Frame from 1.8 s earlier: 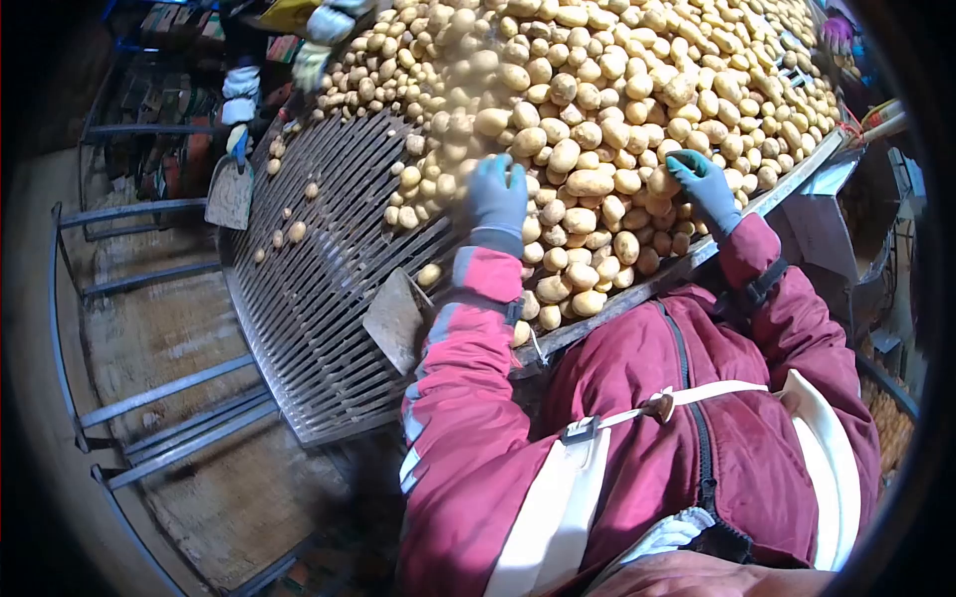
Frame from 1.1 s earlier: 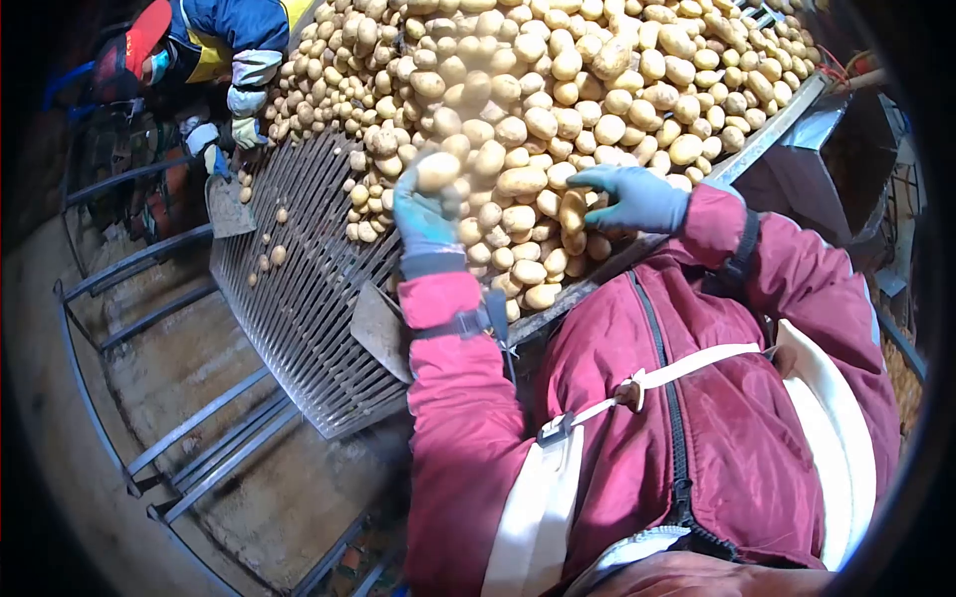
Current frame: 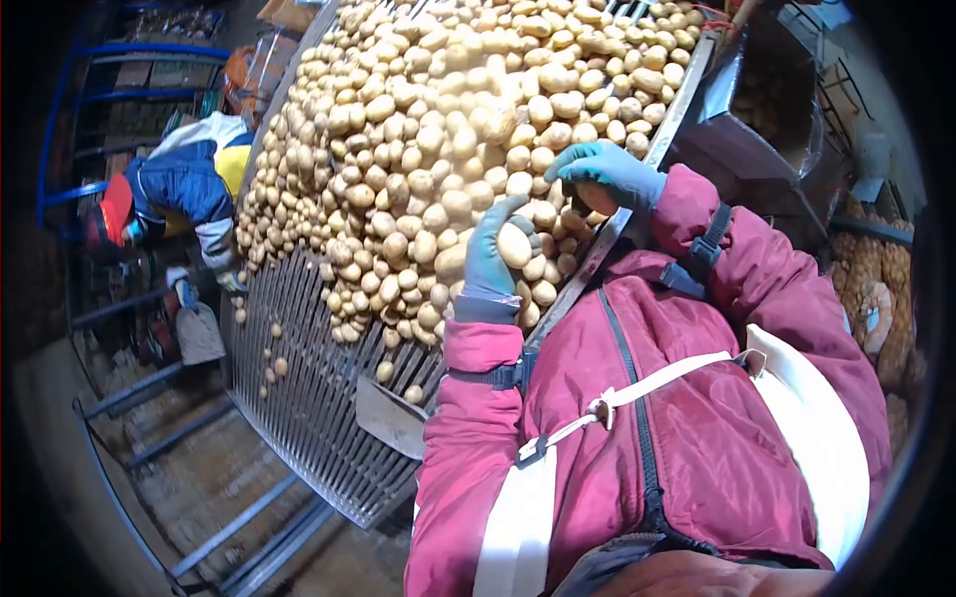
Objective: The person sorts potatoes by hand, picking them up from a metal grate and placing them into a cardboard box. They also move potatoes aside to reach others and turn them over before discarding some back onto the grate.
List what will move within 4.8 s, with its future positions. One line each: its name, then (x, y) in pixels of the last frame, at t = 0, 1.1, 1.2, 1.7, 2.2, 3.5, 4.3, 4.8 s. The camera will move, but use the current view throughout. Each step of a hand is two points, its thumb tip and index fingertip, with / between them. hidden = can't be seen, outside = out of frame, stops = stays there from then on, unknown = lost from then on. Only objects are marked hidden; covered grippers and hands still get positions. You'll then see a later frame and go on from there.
smooth oval yellow potato: (514, 245) (608, 224) (639, 220) (663, 238) (626, 238) (588, 178) (605, 153) (619, 117)
long blemished potato: hidden (753, 181) (778, 217) (783, 272) hidden hidden hidden hidden
oval tan potato: (596, 196) (766, 221) (783, 254) (781, 306) hidden hidden hidden hidden
left hand: (506, 211)/(521, 197) (622, 205)/(627, 189) (652, 196)/(659, 182) (674, 221)/(680, 199) (636, 225)/(639, 195) (494, 261)/(465, 234) (476, 207)/(441, 195) (469, 198)/(466, 199)
right hand: (566, 179)/(549, 168) (775, 163)/(740, 170) (802, 203)/(768, 205) (806, 264)/(778, 258) (845, 206)/(828, 197) (568, 165)/(554, 176) (585, 152)/(568, 160) (591, 103)/(578, 104)

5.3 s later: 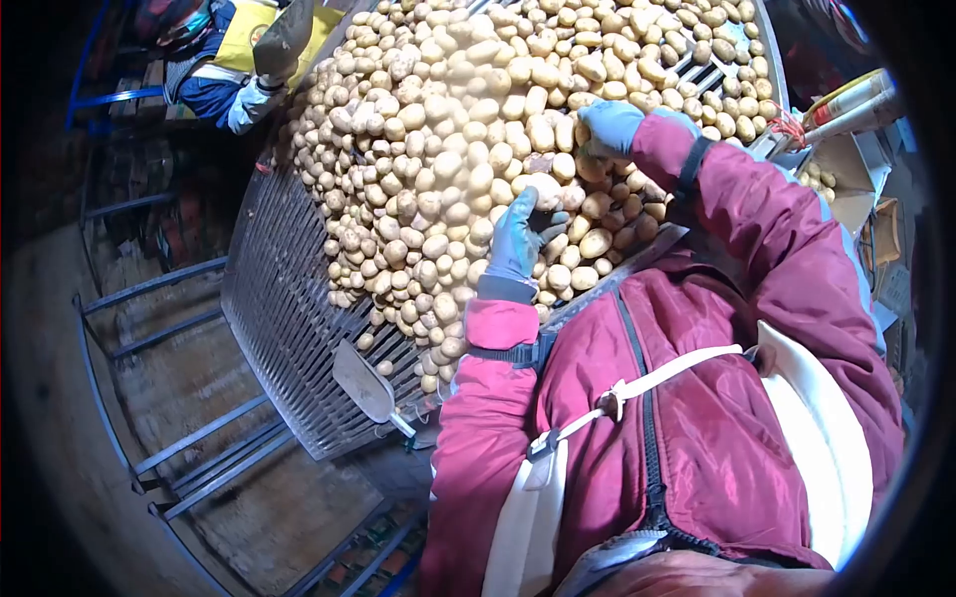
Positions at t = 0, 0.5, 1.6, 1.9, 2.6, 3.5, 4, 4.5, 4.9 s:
yellow potato: (583, 130) (602, 159) hidden hidden hidden hidden hidden hidden hidden
small yellow potato: hidden hidden hidden hidden (664, 119) (672, 185) (728, 209) (777, 234) (809, 273)
dark brown potato: (539, 163) (539, 163) (539, 163) (539, 163) (539, 163) (545, 176) (672, 196) (791, 231) (821, 271)
left hand: (526, 191)/(543, 196) (539, 184)/(554, 186) (533, 177)/(507, 141) (549, 217)/(524, 177) (539, 189)/(518, 161) (546, 183)/(539, 165) (647, 175)/(650, 172) (558, 178)/(545, 159) (564, 181)/(550, 158)
right hand: (593, 151)/(587, 126) (605, 159)/(592, 155) (729, 140)/(718, 137) (654, 144)/(656, 139) (661, 106)/(661, 119) (677, 154)/(653, 164) (661, 182)/(644, 200) (806, 216)/(771, 209) (834, 259)/(808, 248)

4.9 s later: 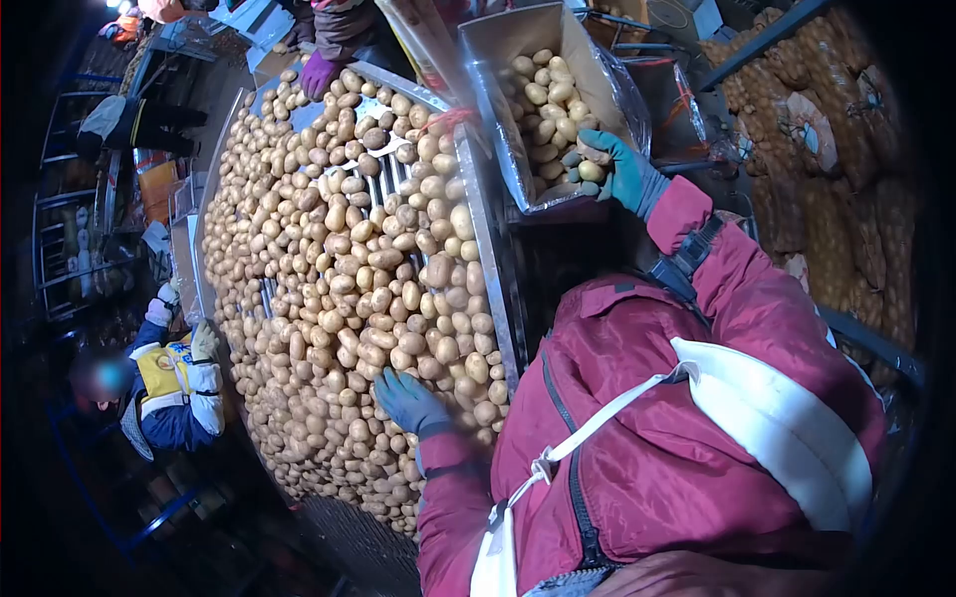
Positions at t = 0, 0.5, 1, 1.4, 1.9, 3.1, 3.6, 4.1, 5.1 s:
small yellow potato: (592, 172) (634, 172) (694, 165) (694, 169) (700, 217) hidden hidden hidden hidden
dark brown potato: (595, 154) (640, 158) (699, 153) (699, 157) hidden hidden hidden hidden hidden
left hand: (405, 373)/(388, 368) (406, 376)/(390, 371) (414, 377)/(393, 370) (421, 378)/(395, 370) (405, 378)/(388, 372) (396, 298)/(362, 299) (359, 405)/(333, 413) (398, 441)/(373, 450) (299, 441)/(289, 438)
right hand: (586, 130)/(567, 159) (641, 135)/(615, 152) (704, 135)/(683, 144) (702, 137)/(678, 149) (694, 191)/(682, 202) (450, 350)/(438, 351) (355, 290)/(356, 291) (352, 367)/(338, 357) (352, 367)/(342, 359)

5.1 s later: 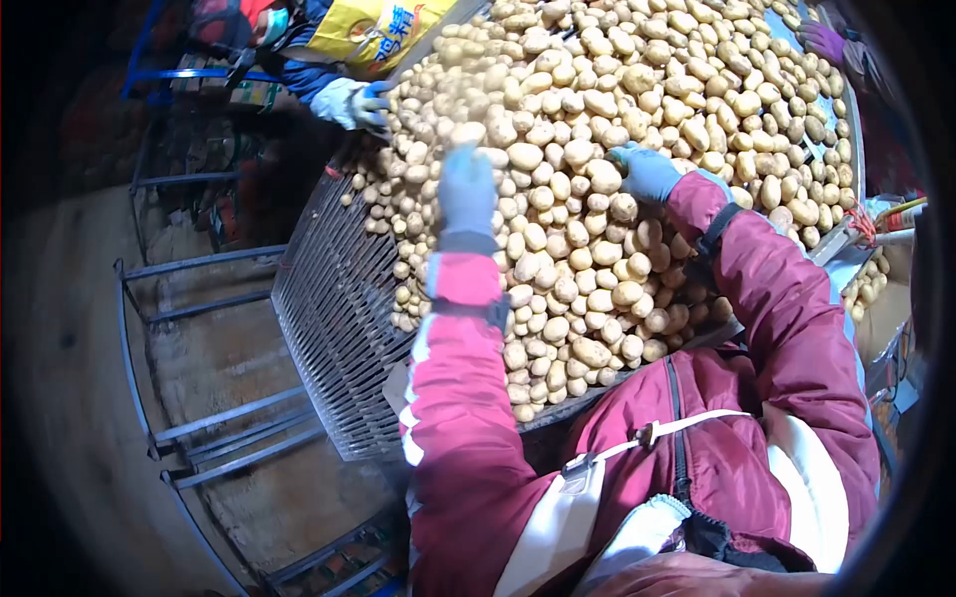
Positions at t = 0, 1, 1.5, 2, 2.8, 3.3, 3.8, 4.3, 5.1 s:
round yellow potato: hidden (703, 253) (840, 320) hidden hidden hidden hidden hidden hidden
large pale potato: (468, 136) (628, 220) (836, 290) hidden hidden hidden hidden hidden hidden
round pale potato: hidden hidden hidden hidden (513, 163) (552, 241) (818, 274) hidden hidden
left hand: (487, 157)/(476, 141) (629, 216)/(632, 193) (630, 244)/(628, 222) (603, 232)/(592, 210) (527, 167)/(515, 148) (539, 218)/(558, 206) (645, 252)/(651, 233) (573, 201)/(578, 186) (551, 133)/(536, 115)
right hand: (615, 182)/(611, 162) (695, 226)/(671, 225) (837, 293)/(827, 277) (683, 185)/(674, 172) (634, 151)/(631, 150) (618, 190)/(610, 168) (817, 263)/(809, 258) (669, 104)/(663, 89) (657, 108)/(646, 95)

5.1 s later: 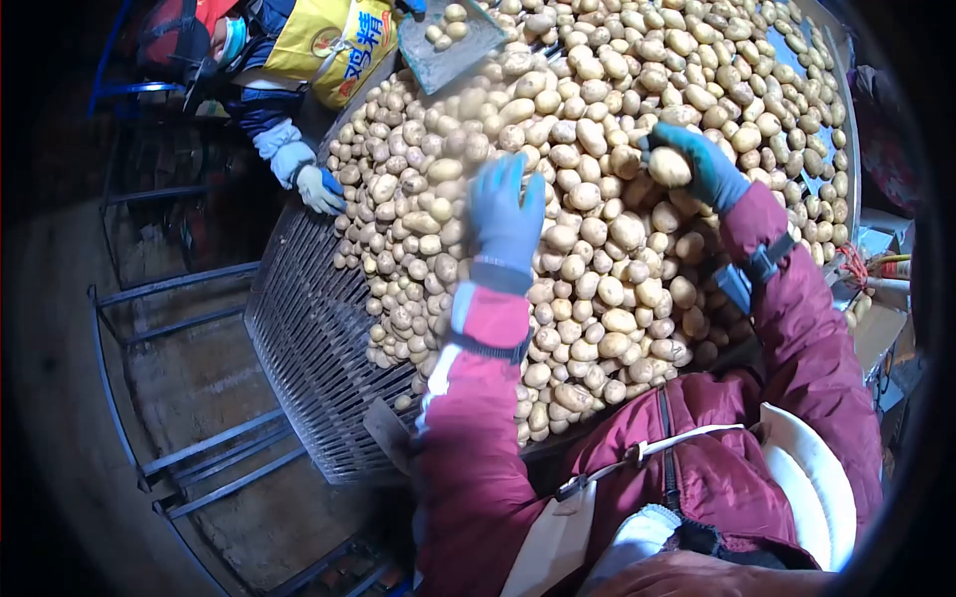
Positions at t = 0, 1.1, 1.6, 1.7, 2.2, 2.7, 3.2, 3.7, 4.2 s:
spotted oval potato: (669, 167) (666, 287) (800, 350) (843, 369) hidden hidden hidden hidden hidden
long pale potato: hidden (627, 261) (821, 335) (863, 366) hidden hidden hidden hidden hidden
oval tan potato: hidden hidden hidden hidden hidden hidden (701, 231) (747, 279) (762, 305)
left hand: (536, 179)/(519, 156) (617, 236)/(629, 221) (657, 274)/(656, 241) (562, 259)/(557, 226) (444, 272)/(431, 266) (557, 291)/(537, 266) (644, 235)/(633, 209) (638, 253)/(634, 231) (527, 255)/(494, 239)
right hand: (657, 155)/(645, 137) (690, 260)/(649, 258) (816, 329)/(803, 321) (858, 357)/(848, 349) (872, 372)/(868, 362) (676, 197)/(669, 175) (690, 245)/(692, 210) (746, 259)/(727, 247) (767, 260)/(743, 274)

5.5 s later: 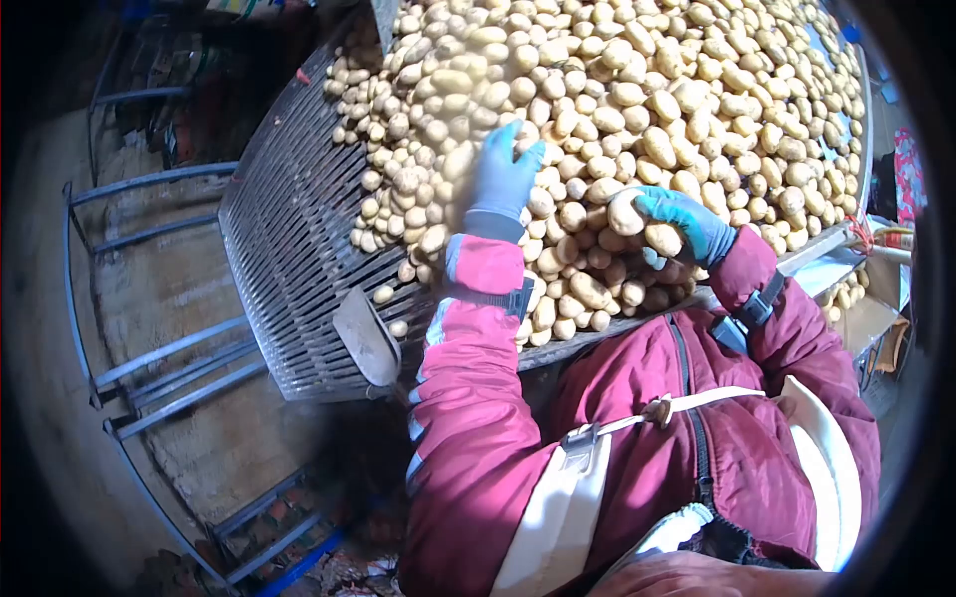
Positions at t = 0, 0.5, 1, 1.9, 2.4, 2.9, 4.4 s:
oval tan potato: (663, 239) (715, 246) (847, 324) hidden hidden hidden hidden
blemished pale potato: (626, 212) (692, 217) (842, 294) hidden hidden hidden hidden
pale oval potato: (526, 139) (625, 170) hidden hidden hidden hidden hidden
light yellow potato: hidden hidden hidden hidden (457, 155) (457, 159) (477, 130)
left hand: (542, 147)/(521, 123) (609, 129)/(633, 129) (642, 135)/(640, 119) (468, 159)/(451, 152) (468, 158)/(452, 144) (464, 162)/(450, 155) (482, 134)/(474, 127)
right hand: (640, 203)/(618, 208) (716, 204)/(682, 202) (867, 293)/(845, 272) (636, 172)/(620, 175) (611, 186)/(597, 192) (596, 188)/(583, 196) (633, 199)/(616, 202)

